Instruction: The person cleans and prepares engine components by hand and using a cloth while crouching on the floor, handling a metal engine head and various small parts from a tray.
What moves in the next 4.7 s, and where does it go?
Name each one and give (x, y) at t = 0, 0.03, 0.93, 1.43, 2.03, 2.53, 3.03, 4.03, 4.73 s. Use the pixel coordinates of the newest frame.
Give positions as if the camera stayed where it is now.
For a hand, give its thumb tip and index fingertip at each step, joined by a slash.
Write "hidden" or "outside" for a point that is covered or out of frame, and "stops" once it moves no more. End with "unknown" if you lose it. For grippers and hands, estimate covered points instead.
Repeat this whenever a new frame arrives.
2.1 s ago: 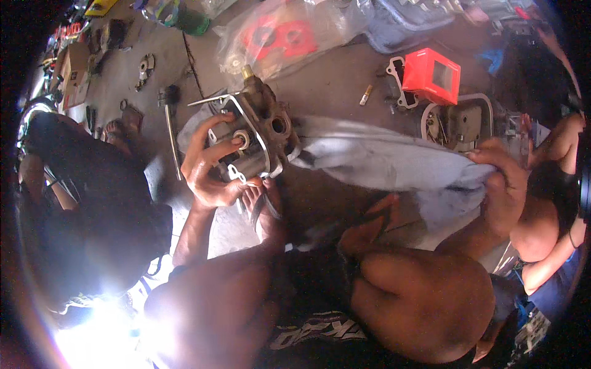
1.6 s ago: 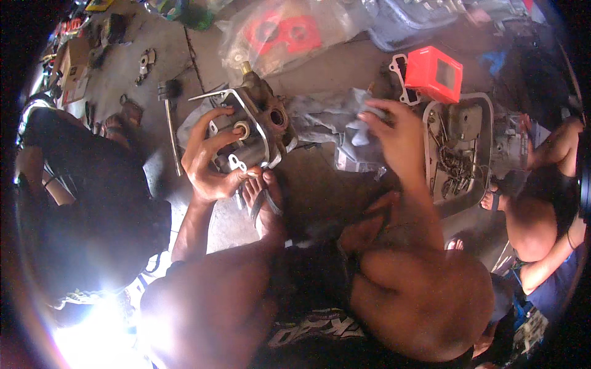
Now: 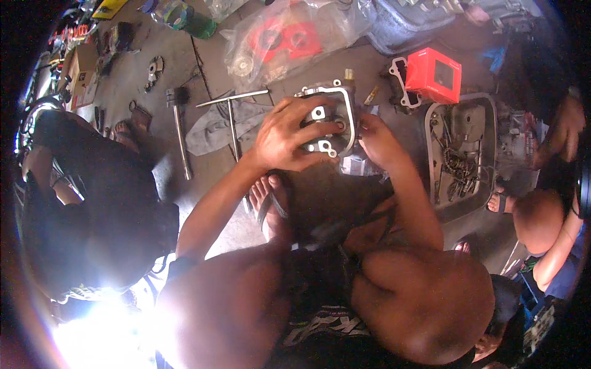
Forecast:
metal engine cylinder head: (329, 120) (329, 119) (323, 122) (323, 118) (308, 125) (310, 123) (301, 115) (312, 115) (267, 123)
grey-blue cleaning rag: (368, 118) (368, 118) (368, 113) (365, 107) (361, 115) (358, 114) (354, 107) (351, 114) (324, 115)
left hand: (329, 158)/(337, 126) (330, 157)/(338, 126) (330, 152)/(337, 129) (330, 153)/(338, 128) (311, 152)/(317, 121) (306, 148)/(308, 120) (301, 137)/(302, 108) (302, 142)/(309, 115) (276, 159)/(265, 124)
right hand: (348, 126)/(336, 118) (350, 125)/(339, 119) (350, 106)/(333, 109) (345, 109)/(342, 105) (327, 110)/(330, 103) (314, 106)/(317, 94) (328, 96)/(319, 90) (346, 122)/(345, 109) (324, 129)/(318, 116)

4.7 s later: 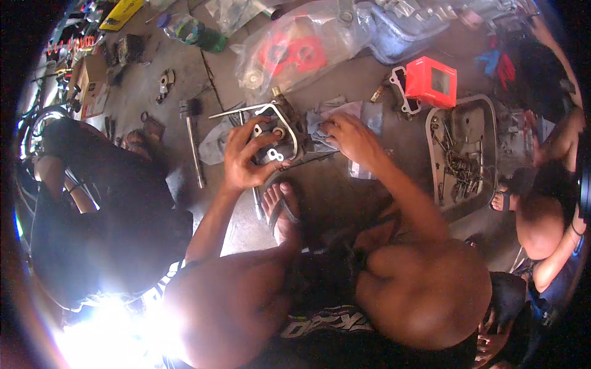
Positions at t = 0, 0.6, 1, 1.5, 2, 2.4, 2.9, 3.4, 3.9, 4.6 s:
metal engine cylinder head: (278, 133) (283, 134) (283, 135) (286, 135) (288, 133) (288, 134) (289, 135) (319, 129) (322, 133) (328, 128)
grey-blue cleaning rag: (331, 125) (331, 124) (332, 126) (332, 126) (334, 126) (335, 126) (337, 127) (362, 115) (362, 117) (366, 119)
left hand: (287, 167)/(276, 134) (289, 168)/(278, 135) (290, 168)/(279, 137) (292, 168)/(283, 137) (295, 167)/(286, 135) (296, 168)/(287, 135) (296, 167)/(289, 136) (319, 165)/(324, 135) (323, 168)/(328, 137) (325, 161)/(334, 136)
right hand: (330, 138)/(324, 126) (329, 135)/(330, 121) (335, 130)/(338, 115) (338, 135)/(339, 115) (339, 133)/(340, 115) (343, 130)/(348, 117) (343, 135)/(349, 122) (345, 133)/(344, 124) (342, 134)/(330, 129) (340, 126)/(329, 122)

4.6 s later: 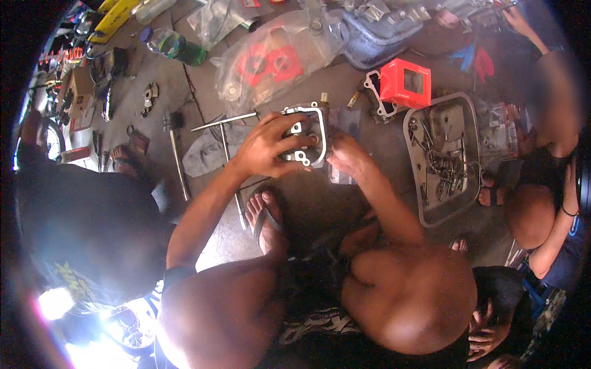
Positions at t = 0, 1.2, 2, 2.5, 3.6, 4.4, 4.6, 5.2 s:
metal engine cylinder head: (305, 136) (298, 137) (300, 140) (295, 142) (267, 139) (257, 142) stops
grey-blue cleaning rag: (344, 125) (345, 137) (340, 130) (337, 129) (332, 132) (319, 132) (322, 131) (327, 133)
left hand: (303, 168)/(311, 142) (295, 164)/(300, 140) (294, 168)/(292, 142) (293, 172)/(295, 144) (277, 167)/(278, 142) (319, 150)/(321, 133) (320, 148)/(322, 140) (315, 144)/(313, 134)
right hand: (319, 133)/(308, 129) (315, 130)/(305, 117) (319, 141)/(304, 135) (315, 154)/(307, 139) (345, 134)/(351, 118) (330, 153)/(329, 137) (326, 151)/(324, 138) (323, 147)/(325, 135)

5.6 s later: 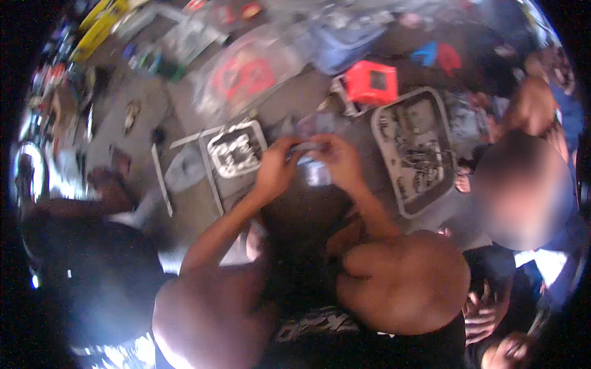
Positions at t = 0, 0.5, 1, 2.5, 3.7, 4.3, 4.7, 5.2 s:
grey-blue cleaning rag: (309, 143) (295, 153) (296, 155) (269, 174) (278, 184) (278, 188) (275, 191) (269, 187)
small metal engine part: hidden hidden hidden hidden (299, 153) (299, 159) (295, 164) hidden
left hand: (299, 152)/(298, 142) (297, 156)/(299, 148) (287, 161)/(289, 152) (307, 172)/(305, 149) (306, 178)/(302, 157) (301, 184)/(300, 159) (300, 182)/(295, 165) (305, 192)/(287, 156)
right hand: (309, 156)/(311, 141) (303, 160)/(308, 147) (313, 154)/(310, 142) (290, 188)/(289, 169) (306, 156)/(295, 146) (305, 158)/(298, 147) (301, 167)/(291, 154) (293, 168)/(291, 159)

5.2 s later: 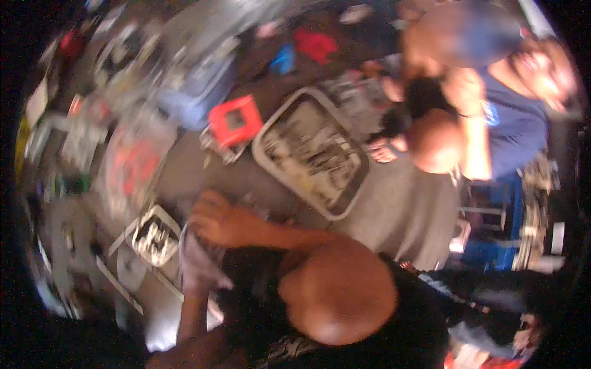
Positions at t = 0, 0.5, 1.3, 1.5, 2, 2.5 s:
grey-blue cleaning rag: (199, 258) (195, 254) (216, 217) (214, 218) (208, 217) (205, 223)
left hand: (233, 249)/(204, 221) (205, 239)/(192, 221) (211, 247)/(210, 240) (207, 239)/(206, 232) (206, 242)/(204, 229) (199, 240)/(196, 232)
right hand: (209, 235)/(204, 227) (209, 225)/(205, 215) (214, 235)/(209, 232) (215, 235)/(210, 232) (220, 230)/(214, 228) (222, 223)/(217, 217)

